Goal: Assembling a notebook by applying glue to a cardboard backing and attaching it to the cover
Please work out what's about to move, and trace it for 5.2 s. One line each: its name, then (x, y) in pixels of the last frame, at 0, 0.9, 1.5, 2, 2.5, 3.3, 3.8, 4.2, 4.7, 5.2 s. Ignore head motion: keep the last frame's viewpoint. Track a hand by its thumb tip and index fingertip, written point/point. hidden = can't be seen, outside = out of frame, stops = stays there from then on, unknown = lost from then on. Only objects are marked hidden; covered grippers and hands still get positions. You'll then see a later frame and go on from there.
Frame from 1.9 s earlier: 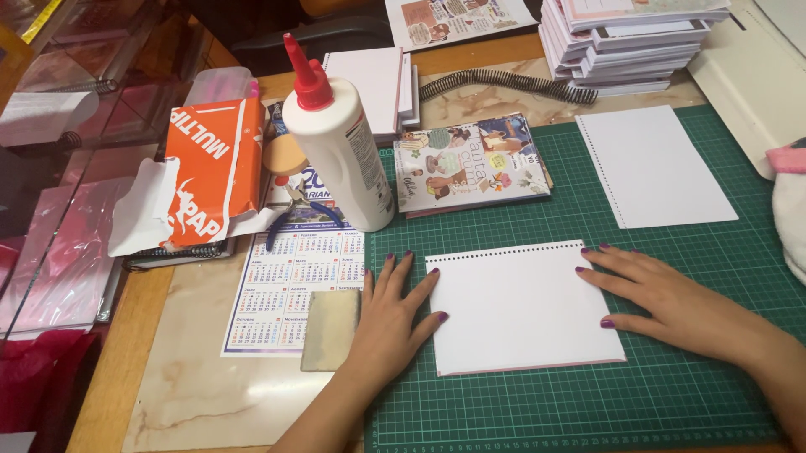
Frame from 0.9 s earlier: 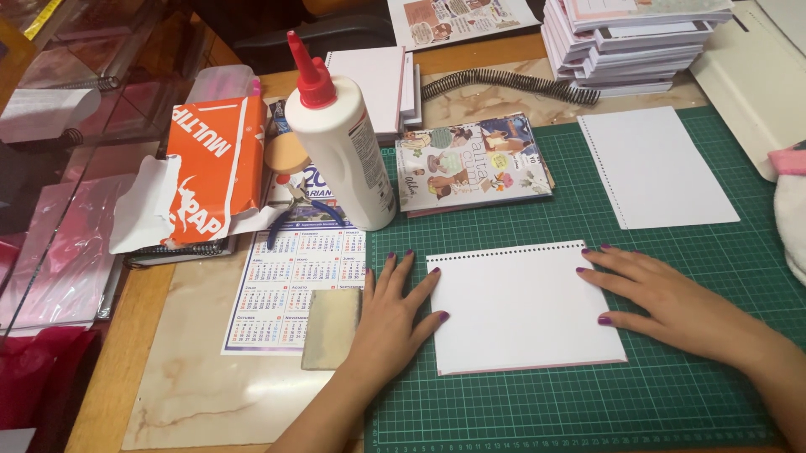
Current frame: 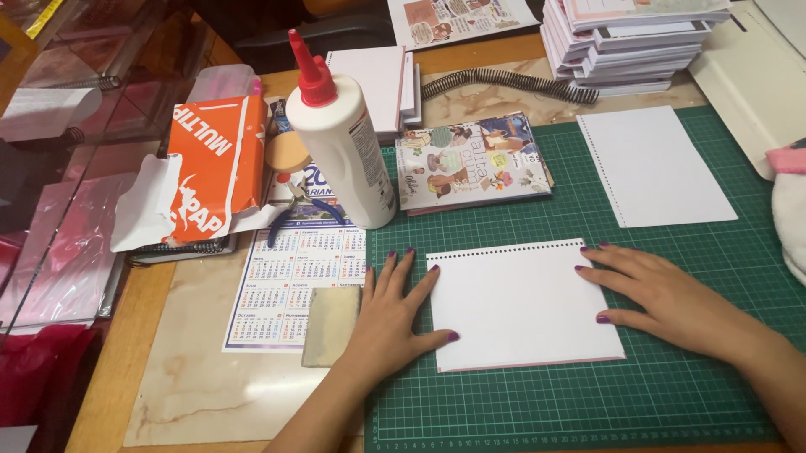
left hand: (454, 336)/(437, 269) (455, 339)/(437, 269) (454, 339)/(437, 271) (455, 339)/(437, 270) (456, 338)/(437, 270) (457, 331)/(427, 267) (450, 306)/(431, 252) (456, 304)/(443, 250) (455, 303)/(446, 251) (457, 304)/(452, 247)
right hand: (601, 319)/(577, 273) (607, 337)/(579, 271) (608, 337)/(581, 271) (608, 336)/(580, 271) (609, 335)/(581, 271) (608, 335)/(580, 270) (606, 335)/(579, 271) (605, 334)/(577, 270) (604, 331)/(577, 268) (589, 280)/(583, 221)

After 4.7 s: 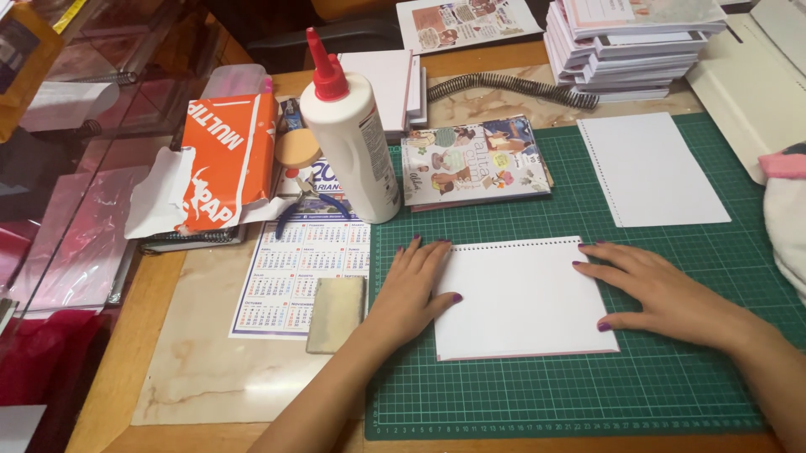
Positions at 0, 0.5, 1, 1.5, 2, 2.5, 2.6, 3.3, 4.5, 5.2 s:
white hole-punched paper sheet: (520, 298) (522, 288) (530, 261) (499, 177) stops
white glue bottle with red nozzle: (353, 143) (353, 143) (353, 143) (353, 143) (351, 143) (376, 158) (379, 136) (479, 102) (526, 117) (494, 131)
left hand: (456, 296)/(449, 246) (458, 296)/(455, 241) (461, 283)/(447, 234) (437, 264)/(425, 221) (390, 157)/(296, 113) (402, 168)/(388, 124) (409, 151)/(434, 132) (421, 127)/(450, 60) (535, 336)/(545, 283) (533, 339)/(545, 288)
right hand: (600, 326)/(575, 265) (586, 276)/(582, 220) (583, 221)/(591, 168) (551, 150)/(571, 115) (556, 145)/(561, 120) (534, 149)/(509, 153) (535, 127)/(485, 149) (499, 195)/(475, 131) (496, 167)/(511, 106) (470, 167)/(479, 120)

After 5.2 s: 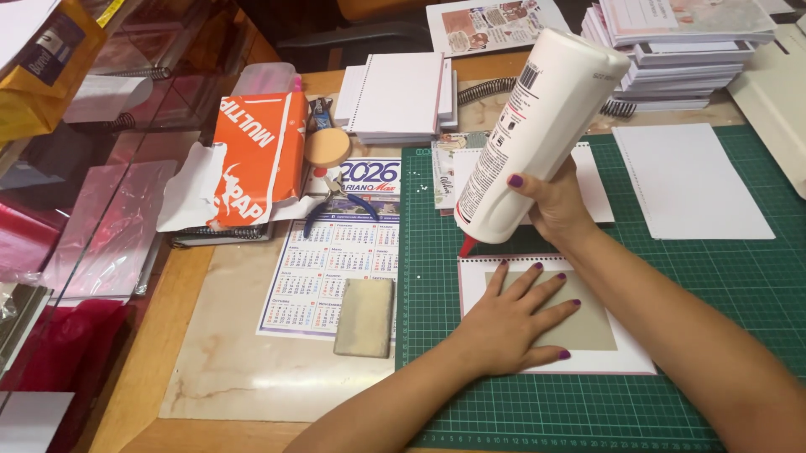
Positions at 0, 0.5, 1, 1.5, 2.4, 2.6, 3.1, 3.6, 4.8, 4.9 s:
white glue bottle with red nozzle: (533, 141) (530, 141) (532, 141) (535, 141) (567, 142) (578, 140) (603, 140) (632, 141) (704, 142) (712, 142)
right hand: (509, 177)/(517, 129) (507, 178)/(514, 132) (509, 177)/(517, 131) (511, 180)/(518, 132) (539, 182)/(546, 135) (549, 180)/(559, 131) (573, 179)/(580, 132) (602, 178)/(613, 129) (668, 180)/(681, 132) (674, 180)/(692, 128)

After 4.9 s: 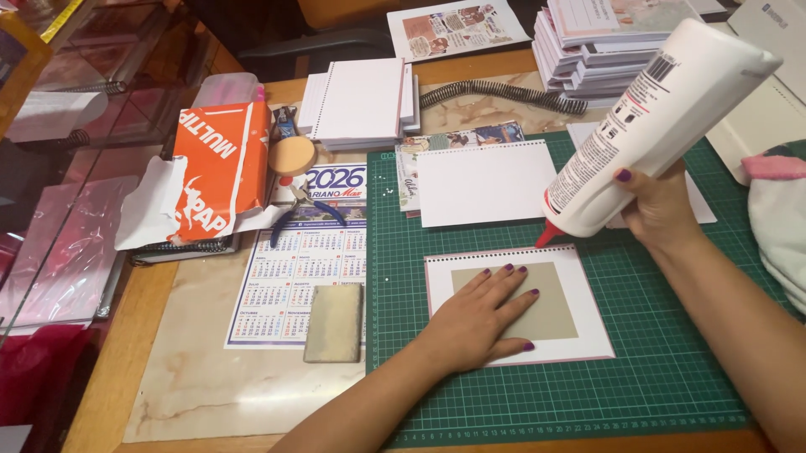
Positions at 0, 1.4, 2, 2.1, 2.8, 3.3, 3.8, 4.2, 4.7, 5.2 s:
white glue bottle with red nozzle: (647, 133) (686, 128) (600, 121) (550, 134) (503, 152) (509, 153) (531, 148) (569, 146) (624, 149) (678, 149)
right hand: (615, 171)/(630, 121) (656, 169)/(675, 115) (574, 155)/(587, 113) (526, 156)/(544, 122) (475, 175)/(496, 136) (481, 168)/(503, 135) (504, 167)/(525, 134) (539, 166)/(560, 131) (599, 171)/(614, 135) (652, 173)/(670, 134)

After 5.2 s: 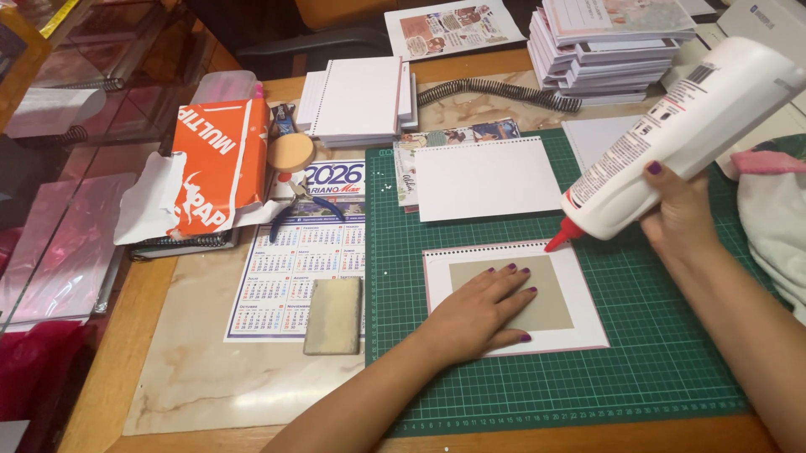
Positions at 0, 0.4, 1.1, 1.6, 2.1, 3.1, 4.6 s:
white glue bottle with red nozzle: (670, 142) (694, 143) (694, 160) (688, 180) (685, 198) (640, 137) (539, 172)
left hand: (527, 339)/(534, 290) (527, 339)/(534, 289) (527, 339)/(534, 290) (527, 340)/(534, 290) (527, 339)/(534, 290) (523, 333)/(537, 310) (514, 319)/(525, 301)
right hand: (646, 165)/(663, 128) (675, 164)/(705, 125) (679, 179)/(696, 140) (675, 198)/(682, 157) (676, 218)/(680, 173) (626, 154)/(623, 125) (512, 185)/(538, 158)

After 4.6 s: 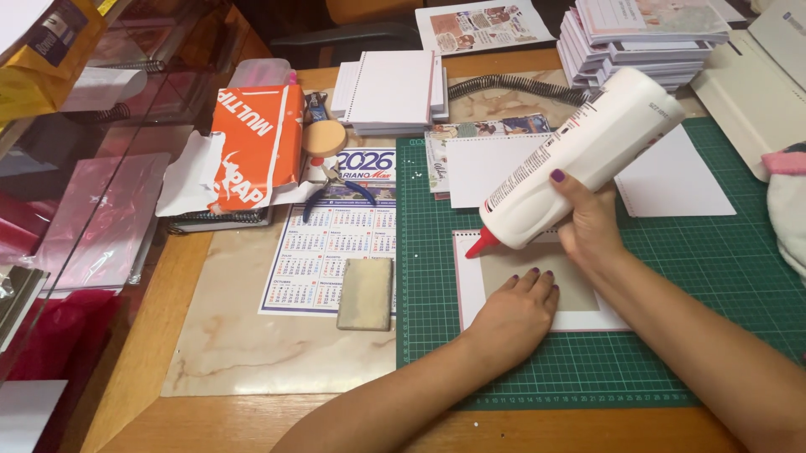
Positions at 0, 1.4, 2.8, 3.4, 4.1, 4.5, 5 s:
white glue bottle with red nozzle: (576, 161) (582, 193) (602, 213) (655, 213) (744, 211) (756, 207) (749, 175)
left hand: (542, 306)/(553, 289) (483, 244)/(488, 217) (499, 264)/(493, 206) (497, 266)/(492, 209) stops
right hand: (549, 172)/(575, 148) (563, 200)/(582, 175) (584, 231)/(603, 189) (633, 236)/(652, 187) (710, 232)/(734, 192) (725, 230)/(745, 188) (712, 218)/(740, 160)

